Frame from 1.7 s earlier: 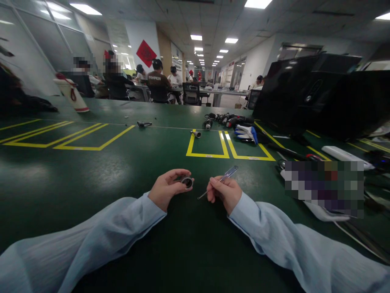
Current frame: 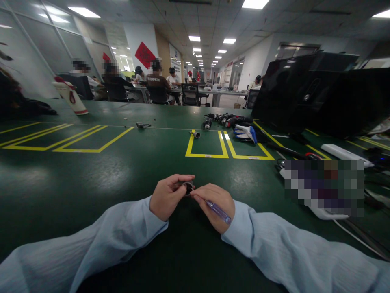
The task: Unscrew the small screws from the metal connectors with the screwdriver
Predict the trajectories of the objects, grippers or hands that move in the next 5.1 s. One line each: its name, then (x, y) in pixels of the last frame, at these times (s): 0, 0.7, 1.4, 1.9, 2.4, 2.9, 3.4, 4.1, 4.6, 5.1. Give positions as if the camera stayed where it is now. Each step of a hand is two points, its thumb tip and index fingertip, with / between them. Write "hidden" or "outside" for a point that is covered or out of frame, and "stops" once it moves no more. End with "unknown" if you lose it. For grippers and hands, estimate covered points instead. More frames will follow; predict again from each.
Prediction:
purple-handled screwdriver: (213, 207) (211, 205) (215, 186) (219, 179) (200, 175) (203, 170) stops
round metal connector: (188, 188) (188, 188) (141, 149) (182, 166) (181, 171) (180, 172) (180, 172) stops
left hand: (190, 186)/(195, 178) (192, 187)/(194, 179) (148, 152)/(145, 145) (189, 172)/(187, 165) (189, 177)/(185, 175) (189, 177)/(186, 175) (188, 176)/(185, 175) (187, 176)/(184, 175) (185, 174)/(184, 174) (185, 173)/(183, 173)
right hand: (197, 199)/(187, 198) (197, 199)/(186, 197) (199, 183)/(196, 186) (210, 175)/(206, 174) (191, 173)/(190, 174) (194, 169)/(192, 172) stops

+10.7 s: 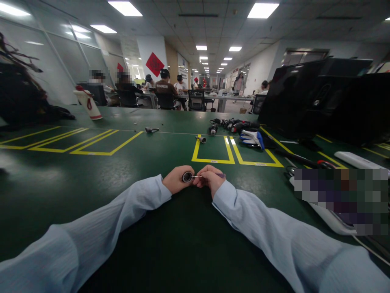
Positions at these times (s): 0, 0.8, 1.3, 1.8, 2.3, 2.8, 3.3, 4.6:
purple-handled screwdriver: (210, 176) (210, 174) (212, 172) (220, 174) (243, 187) (241, 184) (244, 183) (213, 223)
round metal connector: (187, 177) (186, 176) (183, 171) (186, 170) (197, 155) (212, 153) (203, 155) (203, 155)
left hand: (194, 182)/(192, 180) (196, 182)/(192, 180) (196, 176)/(189, 173) (197, 176)/(191, 170) (204, 158)/(199, 152) (219, 161)/(215, 154) (214, 208)/(219, 197) (195, 171)/(196, 167)
right hand: (202, 176)/(199, 175) (203, 175)/(201, 174) (208, 170)/(206, 170) (216, 172)/(214, 172) (238, 184)/(237, 185) (236, 182)/(235, 183) (231, 183)/(230, 181) (205, 232)/(199, 212)

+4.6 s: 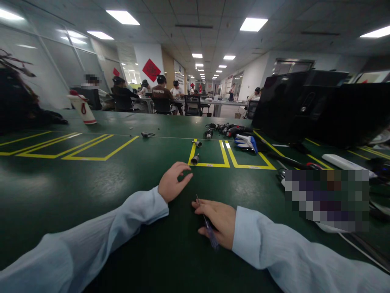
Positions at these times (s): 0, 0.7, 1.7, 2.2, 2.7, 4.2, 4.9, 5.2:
purple-handled screwdriver: (208, 226) (208, 227) (209, 234) (210, 231) (207, 196) (218, 198) (211, 189) (207, 181)
round metal connector: (195, 160) (196, 165) (188, 189) (184, 177) (178, 176) (182, 179) (182, 176) (181, 175)
left hand: (191, 175)/(191, 171) (201, 171)/(197, 164) (189, 196)/(190, 185) (190, 182)/(182, 176) (176, 172)/(180, 168) (185, 177)/(185, 173) (182, 176)/(183, 169) (181, 179)/(182, 169)
right hand: (200, 235)/(194, 215) (202, 233)/(196, 218) (203, 235)/(198, 226) (201, 231)/(199, 224) (193, 189)/(188, 201) (204, 197)/(201, 200) (199, 185)/(199, 192) (198, 186)/(199, 191)

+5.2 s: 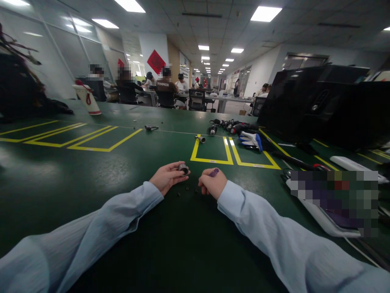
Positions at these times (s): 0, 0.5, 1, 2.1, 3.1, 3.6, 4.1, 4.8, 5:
purple-handled screwdriver: (210, 177) (213, 186) (200, 190) (198, 191) (209, 189) (207, 186) (210, 187) (201, 192) (201, 192)
right hand: (201, 181)/(201, 186) (200, 179)/(197, 185) (193, 187)/(189, 189) (191, 189)/(189, 189) (194, 183)/(195, 191) (194, 181)/(195, 191) (196, 179)/(196, 191) (191, 186)/(190, 191) (191, 186)/(190, 191)

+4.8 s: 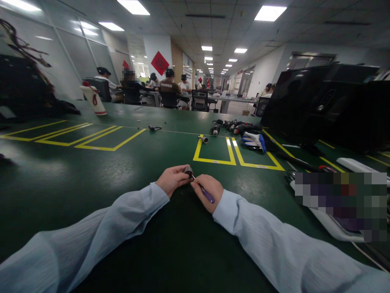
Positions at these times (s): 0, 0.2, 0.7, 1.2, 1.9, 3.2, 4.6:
right hand: (193, 185)/(193, 190) (193, 185)/(193, 190) (192, 186)/(192, 190) (193, 186)/(192, 191) (195, 181)/(195, 196) (185, 187)/(188, 198) (188, 181)/(188, 188)

